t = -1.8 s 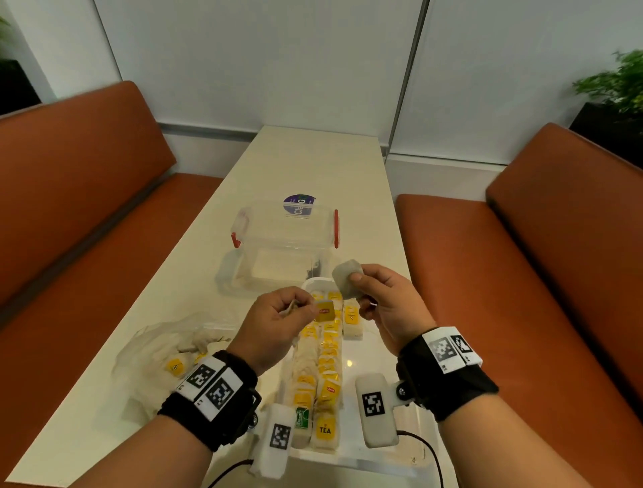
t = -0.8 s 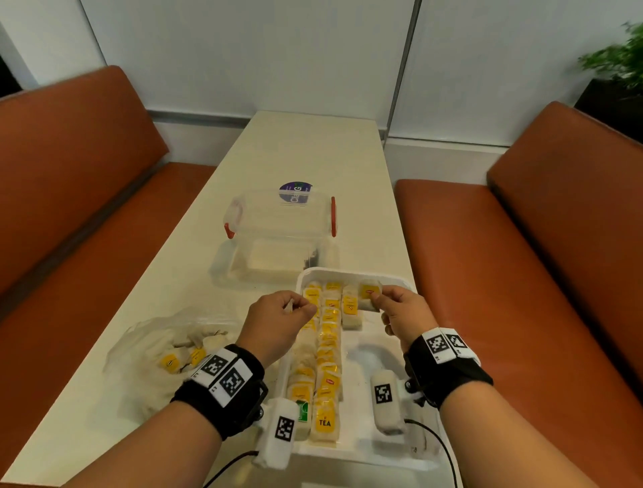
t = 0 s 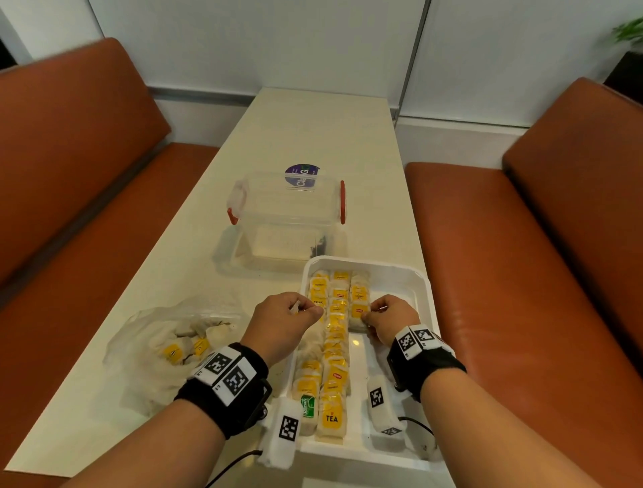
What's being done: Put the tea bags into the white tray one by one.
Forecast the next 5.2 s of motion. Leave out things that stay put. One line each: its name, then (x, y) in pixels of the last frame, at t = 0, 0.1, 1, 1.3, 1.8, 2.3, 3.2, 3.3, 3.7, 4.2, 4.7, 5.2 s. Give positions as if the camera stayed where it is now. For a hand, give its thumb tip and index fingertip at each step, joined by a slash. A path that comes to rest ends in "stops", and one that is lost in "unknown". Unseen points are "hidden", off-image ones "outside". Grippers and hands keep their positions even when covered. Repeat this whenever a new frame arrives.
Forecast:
tea bag with yellow tag: hidden hidden (300, 315) (314, 307) (331, 317) (363, 301) (356, 323) (355, 324) hidden hidden hidden (360, 342)
tea bag with yellow tag: hidden hidden (287, 322) (283, 332) hidden hidden hidden hidden (296, 320) (319, 304) (322, 306) (339, 312)
left hand: (320, 304)/(315, 311) (318, 305)/(313, 311) (279, 278)/(310, 302) (288, 284)/(303, 307) (327, 314)/(328, 320) (310, 310)/(306, 313) (315, 319)/(308, 324) (317, 318)/(307, 325) (292, 315)/(304, 304) (321, 312)/(322, 299) (323, 299)/(333, 298) (332, 318)/(325, 309)
right hand: (361, 316)/(369, 312) (360, 315)/(372, 310) (297, 311)/(304, 308) (322, 296)/(321, 301) (321, 299)/(320, 285) (368, 301)/(372, 310) (359, 327)/(367, 327) (359, 325)/(370, 325) (302, 305)/(309, 311) (318, 288)/(321, 302) (331, 284)/(331, 289) (340, 300)/(337, 301)

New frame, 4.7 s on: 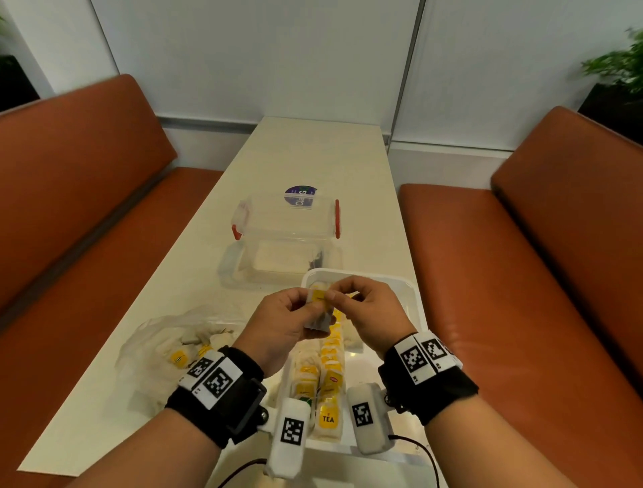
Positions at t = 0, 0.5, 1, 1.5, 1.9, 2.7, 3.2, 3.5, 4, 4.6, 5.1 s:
tea bag with yellow tag: (318, 309) (334, 315) (326, 301) (323, 300) (330, 300) (355, 343) stops
clear plastic bag of tea bags: (178, 355) (178, 355) (178, 355) (178, 355) (178, 355) (178, 355) (178, 355) (178, 355) (178, 355) (177, 378) (181, 366)
left hand: (320, 303)/(329, 302) (327, 321)/(322, 313) (318, 295)/(325, 293) (316, 297)/(321, 298) (324, 296)/(327, 294) (304, 349)/(286, 350) (305, 351)/(288, 353) (302, 345)/(286, 340) (209, 371)/(211, 325) (201, 367)/(188, 355) (191, 375)/(188, 355)
right hand: (326, 289)/(327, 293) (335, 304)/(332, 306) (334, 305)/(336, 298) (336, 298)/(328, 293) (332, 301)/(329, 292) (360, 348)/(364, 345) (353, 349)/(365, 344) (354, 333)/(372, 331) (222, 337)/(246, 308) (227, 349)/(227, 329) (228, 343)/(225, 326)

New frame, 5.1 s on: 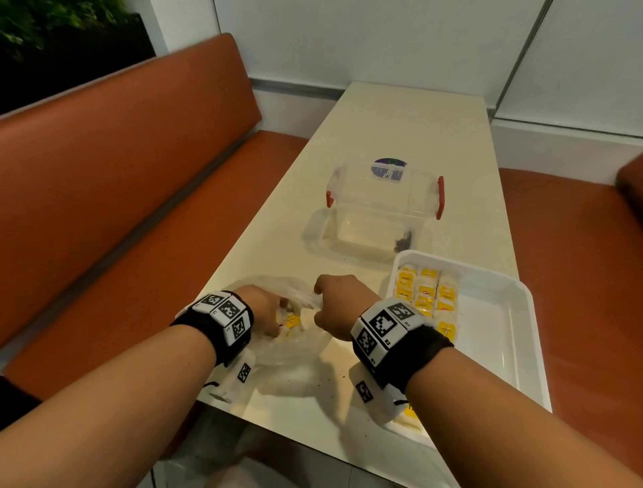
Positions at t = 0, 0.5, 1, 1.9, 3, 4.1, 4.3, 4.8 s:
clear plastic bag of tea bags: (284, 322) (284, 314) (285, 309) (295, 301) stops
handful of tea bags: hidden (279, 297) (281, 262) (324, 280) (334, 290) (382, 275) (383, 271) (398, 267)
tea bag with yellow tag: hidden hidden hidden hidden (356, 263) (416, 285) (421, 292) (455, 276)
left hand: (280, 330)/(276, 311) (271, 295)/(284, 294) (279, 259)/(282, 247) (322, 244)/(336, 253) (338, 258)/(356, 254) (402, 284)/(393, 288) (403, 285)/(399, 284) (421, 286)/(424, 263)
right hand: (322, 308)/(318, 291) (317, 296)/(317, 276) (327, 283)/(329, 269) (327, 276)/(329, 265) (355, 263)/(353, 263) (404, 269)/(408, 243) (406, 277)/(408, 274) (447, 273)/(454, 270)

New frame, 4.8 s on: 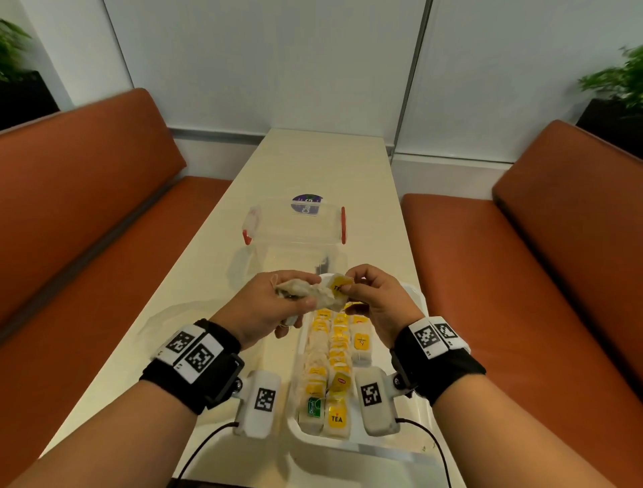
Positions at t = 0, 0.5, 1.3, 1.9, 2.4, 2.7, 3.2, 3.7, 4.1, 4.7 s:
handful of tea bags: (296, 290) (316, 295) (301, 326) (290, 341) (287, 337) (299, 311) (306, 328) (297, 333) (300, 336) (300, 341)
tea bag with yellow tag: (337, 290) (354, 306) (360, 354) (362, 360) (362, 360) (362, 360) (362, 360) hidden hidden hidden
tea bag with yellow tag: hidden hidden hidden (309, 312) (322, 317) (338, 309) (362, 344) (359, 372) stops
left hand: (316, 303)/(319, 283) (326, 307)/(329, 303) (310, 338)/(309, 338) (307, 320)/(313, 324) (307, 316)/(306, 317) (322, 318)/(320, 307) (325, 337)/(321, 337) (313, 339)/(308, 339) (316, 343)/(311, 343) (317, 350)/(310, 354)
right hand: (340, 288)/(344, 285) (355, 300)/(355, 301) (362, 355)/(364, 347) (315, 324)/(310, 303) (327, 306)/(325, 307) (343, 296)/(339, 292) (359, 331)/(360, 331) (362, 361)/(361, 358) (369, 352)/(366, 355) (365, 361)/(365, 358)

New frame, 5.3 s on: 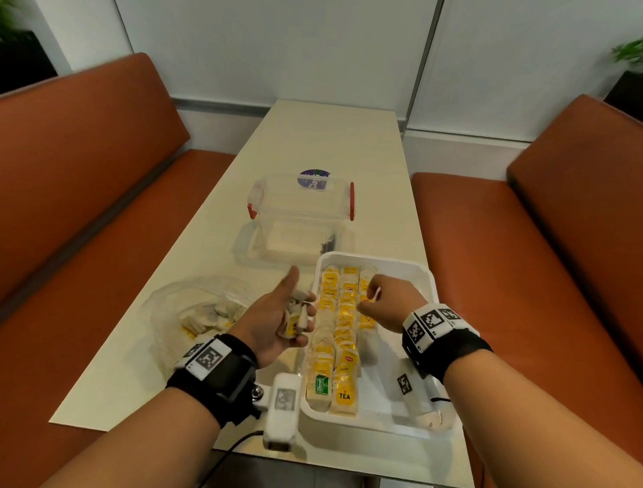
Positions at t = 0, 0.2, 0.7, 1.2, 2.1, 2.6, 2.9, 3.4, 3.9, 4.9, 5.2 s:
handful of tea bags: (295, 317) (297, 314) (303, 313) (300, 294) (332, 295) (309, 318) (310, 319) (294, 317) (297, 316) (314, 295) (316, 316)
tea bag with yellow tag: hidden (303, 324) (313, 321) (336, 298) (360, 305) (381, 369) (369, 358) stops
tea bag with yellow tag: hidden hidden hidden hidden hidden hidden hidden hidden hidden (346, 299) (372, 336)
left hand: (299, 267)/(314, 299) (282, 265)/(319, 298) (308, 283)/(320, 299) (331, 301)/(319, 294) (351, 310)/(345, 302) (324, 334)/(316, 325) (325, 335)/(315, 326) (320, 298)/(309, 310) (291, 288)/(332, 300) (343, 302)/(337, 301) (337, 325)/(335, 326)
right hand: (359, 304)/(368, 299) (323, 302)/(323, 295) (324, 311)/(333, 314) (346, 298)/(349, 296) (352, 302)/(354, 300) (378, 358)/(372, 351) (372, 354)/(368, 345) (356, 323)/(368, 315) (302, 334)/(305, 317) (351, 291)/(352, 295) (369, 325)/(365, 325)

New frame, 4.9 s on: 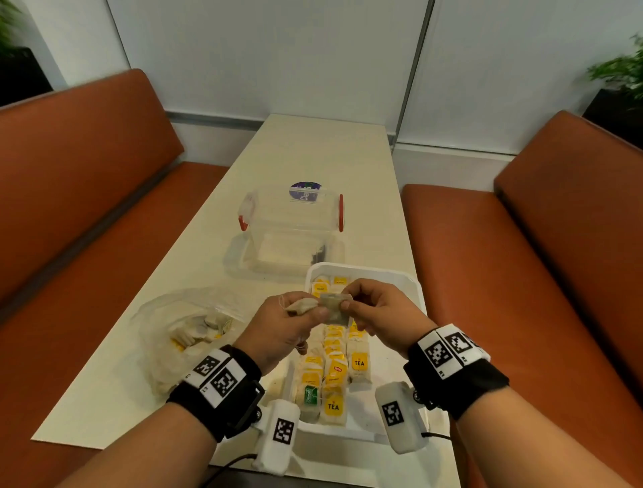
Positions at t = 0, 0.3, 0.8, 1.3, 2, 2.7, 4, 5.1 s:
handful of tea bags: (302, 306) (304, 327) (298, 336) (300, 336) (291, 336) (282, 318) (300, 344) (303, 327)
tea bag with yellow tag: (334, 309) (360, 346) (363, 379) (360, 380) (359, 382) (358, 384) hidden hidden
tea bag with yellow tag: hidden hidden hidden hidden hidden (335, 345) (358, 388) (358, 388)
left hand: (330, 312)/(324, 311) (325, 335)/(323, 337) (316, 343)/(307, 346) (318, 343)/(310, 346) (284, 302)/(316, 317) (306, 314)/(300, 328) (317, 350)/(309, 354) (298, 304)/(319, 317)
right hand: (338, 302)/(339, 305) (357, 335)/(354, 335) (369, 372)/(362, 368) (361, 373)/(360, 372) (286, 341)/(297, 330) (326, 324)/(314, 316) (355, 381)/(353, 372) (313, 328)/(317, 328)

